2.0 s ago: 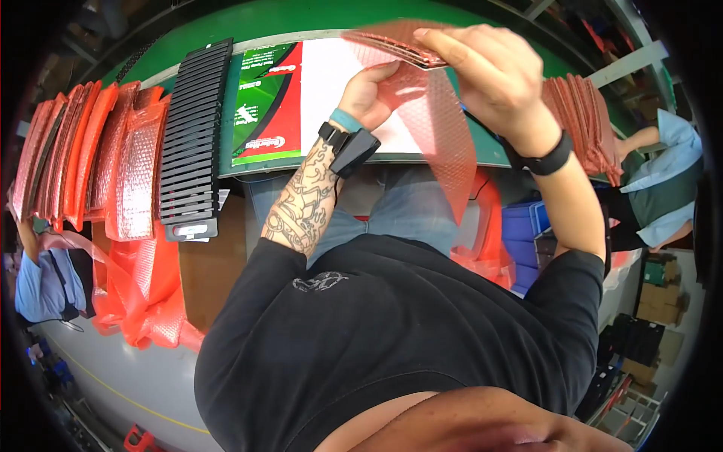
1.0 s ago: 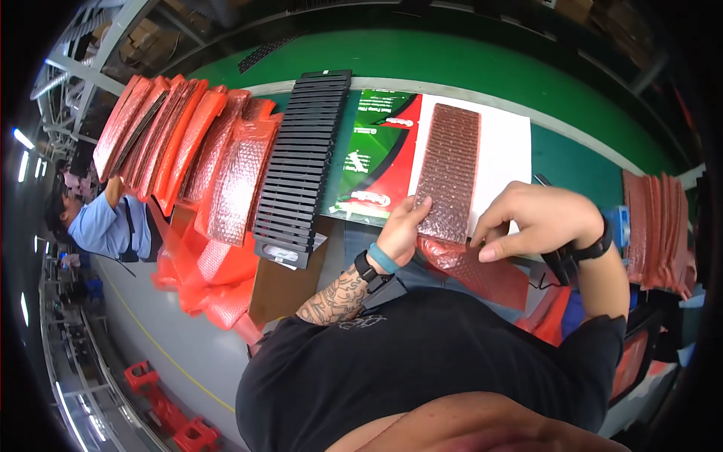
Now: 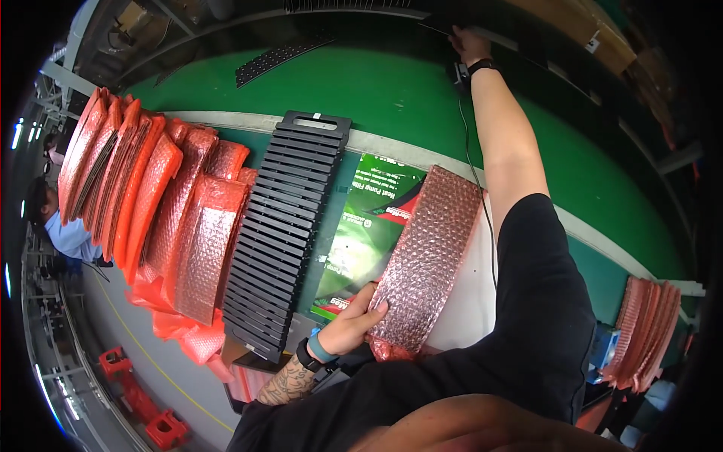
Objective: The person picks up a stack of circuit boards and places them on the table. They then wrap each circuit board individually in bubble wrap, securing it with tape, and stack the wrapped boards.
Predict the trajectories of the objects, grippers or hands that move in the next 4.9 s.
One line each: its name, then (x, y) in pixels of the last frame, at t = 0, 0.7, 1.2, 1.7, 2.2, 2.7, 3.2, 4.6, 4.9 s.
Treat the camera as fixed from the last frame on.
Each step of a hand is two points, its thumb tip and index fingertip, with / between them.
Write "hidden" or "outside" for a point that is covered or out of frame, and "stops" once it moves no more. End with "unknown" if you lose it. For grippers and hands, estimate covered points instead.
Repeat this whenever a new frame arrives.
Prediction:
stack of circuit boards in pink bubble wrap: (427, 258) (429, 290) (446, 293) (447, 286) (557, 382) (579, 396) (507, 329) (564, 370) (564, 364)
long strip of pink bubble wrap: (390, 350) (390, 350) (390, 350) (390, 350) (481, 383) (494, 393) (440, 402) (481, 398) (486, 396)
black dotted circuit board: (438, 27) (459, 283) (446, 309) (450, 301) (515, 449) outside (483, 386) (529, 438) (532, 429)
left hand: (384, 304)/(394, 283) (406, 296)/(429, 285) (413, 313)/(437, 307) (434, 339)/(438, 312) (483, 309)/(479, 277) (507, 306)/(492, 298) (392, 286)/(407, 284) (470, 269)/(487, 244) (469, 271)/(485, 252)
right hand: (454, 25)/(459, 27) (496, 317)/(494, 298) (463, 342)/(468, 329) (466, 188)/(474, 163) outside unknown

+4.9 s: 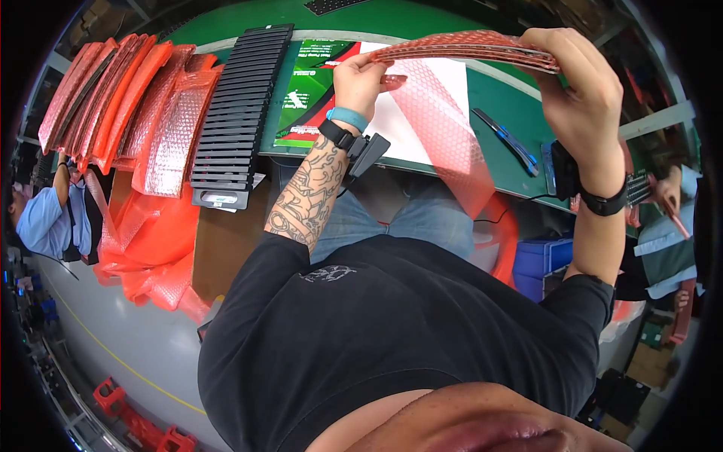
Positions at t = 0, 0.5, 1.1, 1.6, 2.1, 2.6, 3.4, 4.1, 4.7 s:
stack of circuit boards in pink bubble wrap: (469, 46) (478, 44) (492, 46) (436, 62) (422, 105) (409, 92) (375, 99) (390, 96) (394, 109)
long strip of pink bubble wrap: (446, 136) (444, 131) (430, 136) (469, 164) (485, 285) (412, 173) (439, 177) stops
black dotted circuit board: (469, 56) (484, 56) (497, 62) hidden hidden hidden hidden hidden hidden
black dotted circuit board: (333, 5) (333, 5) (333, 5) (333, 5) (333, 5) (333, 5) (445, 10) (455, 86) (395, 73)
left hand: (386, 66)/(394, 55) (386, 65)/(398, 53) (393, 72)/(404, 69) (428, 71)/(449, 73) (399, 123)/(433, 130) (394, 124)/(410, 128) (347, 120)/(359, 122) (378, 122)/(388, 120) (373, 128)/(398, 125)
right hand: (541, 63)/(525, 39) (548, 64)/(544, 38) (562, 67)/(558, 38) (478, 77)/(457, 61) (424, 160)/(424, 141) (406, 163)/(406, 144) (441, 13)/(449, 22) (421, 117)/(430, 113) (429, 130)/(433, 127)

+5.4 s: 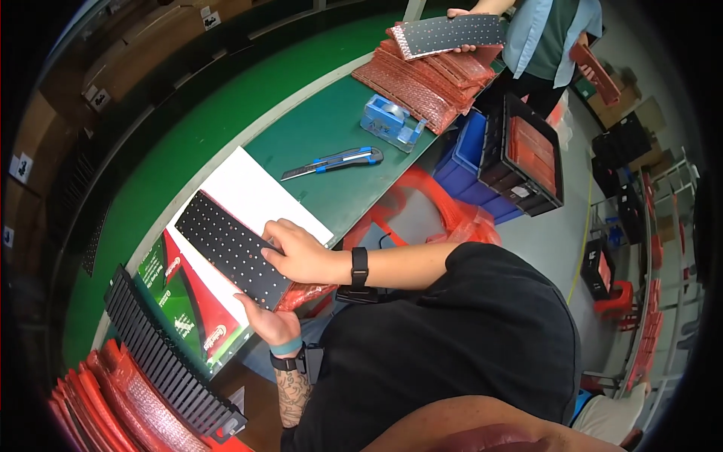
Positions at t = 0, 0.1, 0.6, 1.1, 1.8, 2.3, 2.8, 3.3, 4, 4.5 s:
stack of circuit boards in pink bubble wrap: (235, 249) (235, 249) (250, 238) (256, 231) (251, 236) (231, 224) (223, 259) (228, 275) (244, 270) (251, 257)
long strip of pink bubble wrap: (305, 295) (305, 295) (305, 295) (305, 295) (305, 295) (305, 295) (297, 321) (297, 328) (295, 322) (303, 298)
black dotted circuit board: (232, 249) (232, 248) (248, 239) (233, 263) (260, 230) (240, 229) (218, 289) (224, 296) (230, 288) (244, 283)
left hand: (239, 291)/(244, 268) (244, 288)/(246, 267) (271, 280)/(259, 262) (305, 281)/(264, 263) (266, 282)/(259, 269) (249, 281)/(257, 264) (236, 292)/(244, 273) (237, 295)/(245, 270) (232, 297)/(247, 272) (247, 281)/(245, 265)
right hand: (266, 254)/(271, 244) (266, 254)/(271, 242) (250, 240)/(255, 241) (254, 240)/(251, 234) (259, 255)/(263, 237) (242, 259)/(244, 237) (310, 326)/(296, 314) (327, 336)/(324, 328) (277, 311)/(275, 305) (223, 236)/(222, 245)

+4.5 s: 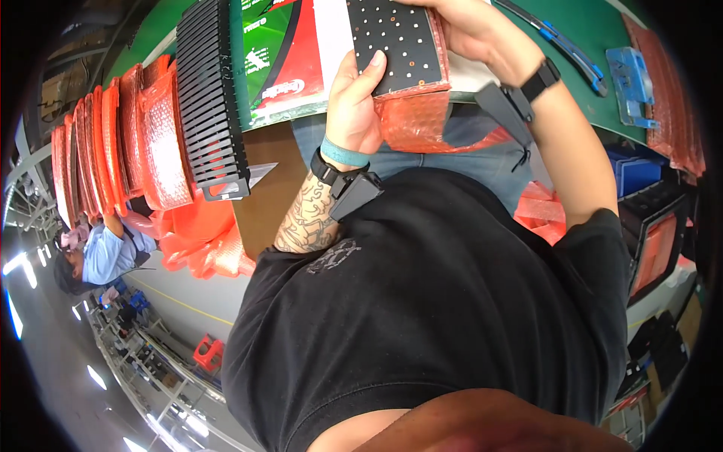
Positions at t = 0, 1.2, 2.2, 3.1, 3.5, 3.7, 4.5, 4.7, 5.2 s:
stack of circuit boards in pink bubble wrap: (404, 34) outside (419, 30) (412, 45) (418, 61) (420, 55) (385, 15) (377, 16) (383, 16)
long strip of pink bubble wrap: (424, 122) (424, 122) (450, 142) (470, 136) (474, 142) (466, 144) (426, 137) (412, 131) (412, 131)
left hand: (377, 53)/(387, 38) outside (408, 45)/(428, 40) (390, 82)/(425, 75) (385, 75)/(423, 72) (384, 71)/(420, 67) (376, 90)/(371, 71) (367, 95)/(345, 75) (382, 111)/(346, 76)
right hand: outside (450, 6)/outside (456, 121)/(437, 97) (442, 128)/(460, 113) (444, 131)/(459, 118) (445, 128)/(458, 121) (446, 143)/(449, 147) outside unknown

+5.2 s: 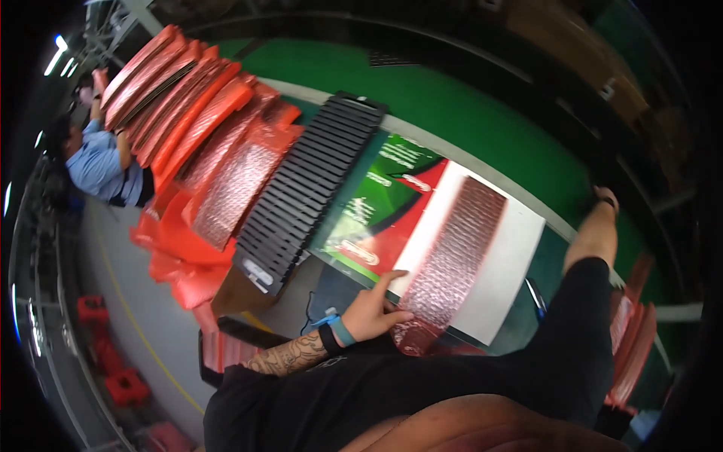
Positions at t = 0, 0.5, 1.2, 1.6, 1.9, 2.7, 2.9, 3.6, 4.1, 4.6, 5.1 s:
stack of circuit boards in pink bubble wrap: (456, 251) (445, 244) (449, 251) (453, 246) (454, 244) (438, 266) (439, 268) (436, 277) (459, 250) (476, 238) (479, 232)
long strip of pink bubble wrap: (416, 337) (416, 337) (416, 337) (416, 337) (416, 337) (416, 337) (416, 337) (416, 337) (432, 327) (436, 329) (454, 345)
black dotted circuit board: (586, 163) (570, 140) (356, 94) (354, 108) (354, 108) hidden hidden hidden hidden hidden hidden
black dotted circuit board: (395, 56) (395, 56) (395, 56) (440, 71) (458, 104) (314, 112) (329, 102) (349, 114) (367, 126) stops
left hand: (410, 313)/(405, 273) (407, 309)/(401, 279) (412, 311)/(409, 280) (407, 319)/(406, 285) (407, 319)/(405, 285) (411, 310)/(407, 280) (413, 311)/(408, 282) (409, 308)/(404, 280) (417, 294)/(402, 279) (440, 286)/(435, 273) (431, 316)/(433, 301)
right hand: (593, 186)/(599, 190) (581, 160)/(585, 152) (404, 98)/(395, 82) (464, 82)/(472, 67) (482, 114)/(482, 86) (377, 113)/(351, 93) (372, 101)/(350, 85) (359, 153)/(352, 132) (519, 347)/(525, 338) (433, 377)/(433, 380) (553, 296)/(561, 287)

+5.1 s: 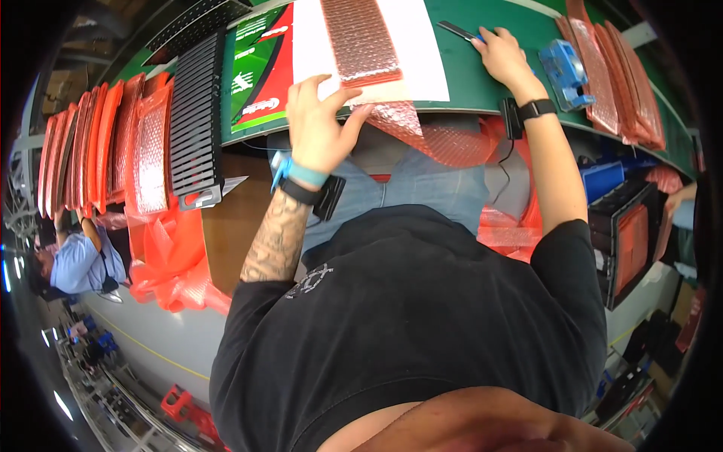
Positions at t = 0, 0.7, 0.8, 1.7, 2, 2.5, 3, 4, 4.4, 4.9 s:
long strip of pink bubble wrap: (412, 127) (399, 119) (400, 119) (414, 136) (483, 154) (556, 121) (556, 121) (556, 121) (556, 121) (432, 158)
blue and black utility knife: (474, 40) (423, 71) (425, 73) (478, 47) (491, 49) stops
left hand: (361, 111)/(350, 96) (363, 104)/(353, 72) (364, 105)/(353, 74) (354, 151)/(361, 149) (476, 138)/(460, 141) (577, 101)/(583, 62) (575, 107)/(592, 82) (574, 106)/(586, 81) (574, 103)/(584, 76) (400, 169)/(400, 162)
right hand: (484, 39)/(486, 30) (395, 81)/(375, 75) (397, 83)/(379, 78) (512, 66)/(515, 57) (585, 85)/(584, 95) (580, 80)/(581, 89) (591, 106)/(594, 123) (584, 95)/(584, 117) (579, 108)/(575, 117) (575, 102)/(571, 108)

